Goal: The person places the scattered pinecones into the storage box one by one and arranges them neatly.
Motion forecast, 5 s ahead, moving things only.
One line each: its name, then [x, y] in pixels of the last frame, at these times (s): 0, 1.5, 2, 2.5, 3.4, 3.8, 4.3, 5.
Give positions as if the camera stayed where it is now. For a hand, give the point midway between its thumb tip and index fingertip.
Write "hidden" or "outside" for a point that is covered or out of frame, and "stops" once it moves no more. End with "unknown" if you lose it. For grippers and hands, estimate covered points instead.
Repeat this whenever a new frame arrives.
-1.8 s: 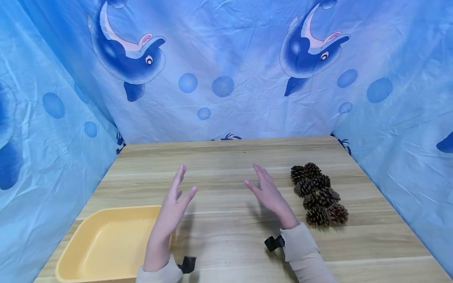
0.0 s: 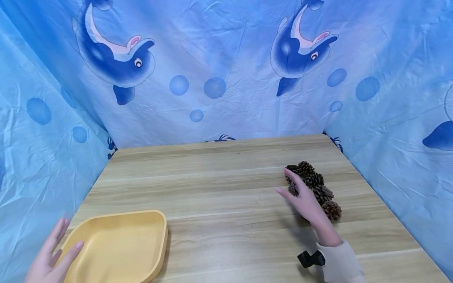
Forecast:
yellow plastic storage box: [112, 250] [112, 250] hidden hidden [176, 215] [190, 208] [205, 202] [220, 197]
dark brown pinecone: [313, 215] [313, 215] [313, 215] [313, 215] [310, 214] [309, 215] [308, 215] [300, 204]
right hand: [279, 179] [309, 210] [309, 214] [310, 215] [312, 216] [309, 215] [309, 216] [303, 206]

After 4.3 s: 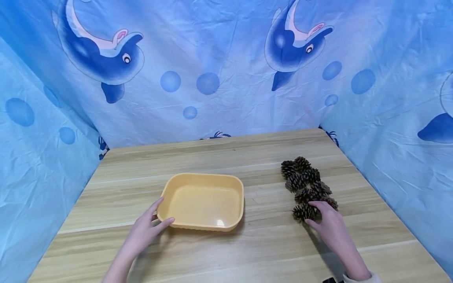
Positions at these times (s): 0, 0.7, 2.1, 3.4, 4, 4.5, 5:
yellow plastic storage box: [201, 202] [216, 197] [231, 194] stops
dark brown pinecone: [305, 212] [297, 202] [229, 183] [209, 186] stops
left hand: [162, 209] [179, 205] [195, 204] stops
right hand: [306, 213] [300, 203] [228, 181] [206, 185] [206, 184] [215, 179] [232, 175]

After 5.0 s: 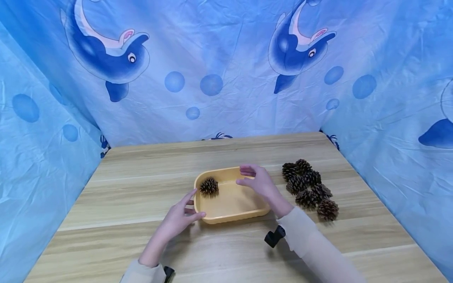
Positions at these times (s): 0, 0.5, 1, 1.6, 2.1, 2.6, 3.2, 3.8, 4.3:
right hand: [234, 175] [250, 180] [268, 186] [309, 194] [330, 204] [331, 207] [331, 209] [332, 209] [332, 205]

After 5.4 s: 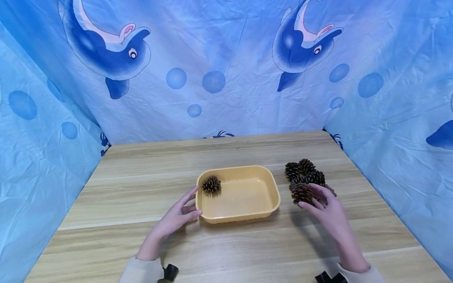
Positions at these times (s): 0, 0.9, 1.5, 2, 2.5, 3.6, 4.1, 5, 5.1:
reddish brown pinecone: [302, 194] [263, 189] [240, 191] [226, 194] [215, 201] [209, 206] stops
right hand: [303, 194] [261, 190] [237, 192] [223, 196] [210, 201] [208, 207] [210, 204] [220, 200] [224, 199]

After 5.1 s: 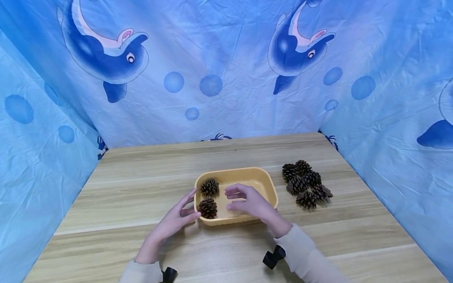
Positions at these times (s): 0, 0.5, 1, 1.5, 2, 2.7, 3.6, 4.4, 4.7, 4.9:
right hand: [222, 200] [236, 195] [261, 195] [302, 193] [334, 196] [329, 195] [326, 197] [328, 197] [330, 198] [332, 197]

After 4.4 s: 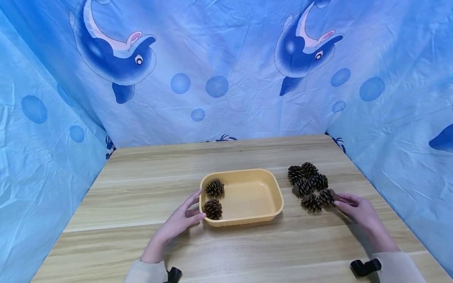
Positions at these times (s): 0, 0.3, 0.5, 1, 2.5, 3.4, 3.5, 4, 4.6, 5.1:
gray-brown open pinecone: [327, 197] [330, 197] [332, 196] [332, 192] [296, 188] [270, 194] [267, 195] [257, 197] [238, 201] [232, 205]
right hand: [335, 200] [337, 201] [339, 200] [337, 197] [302, 189] [275, 195] [273, 196] [261, 198] [243, 201] [233, 205]

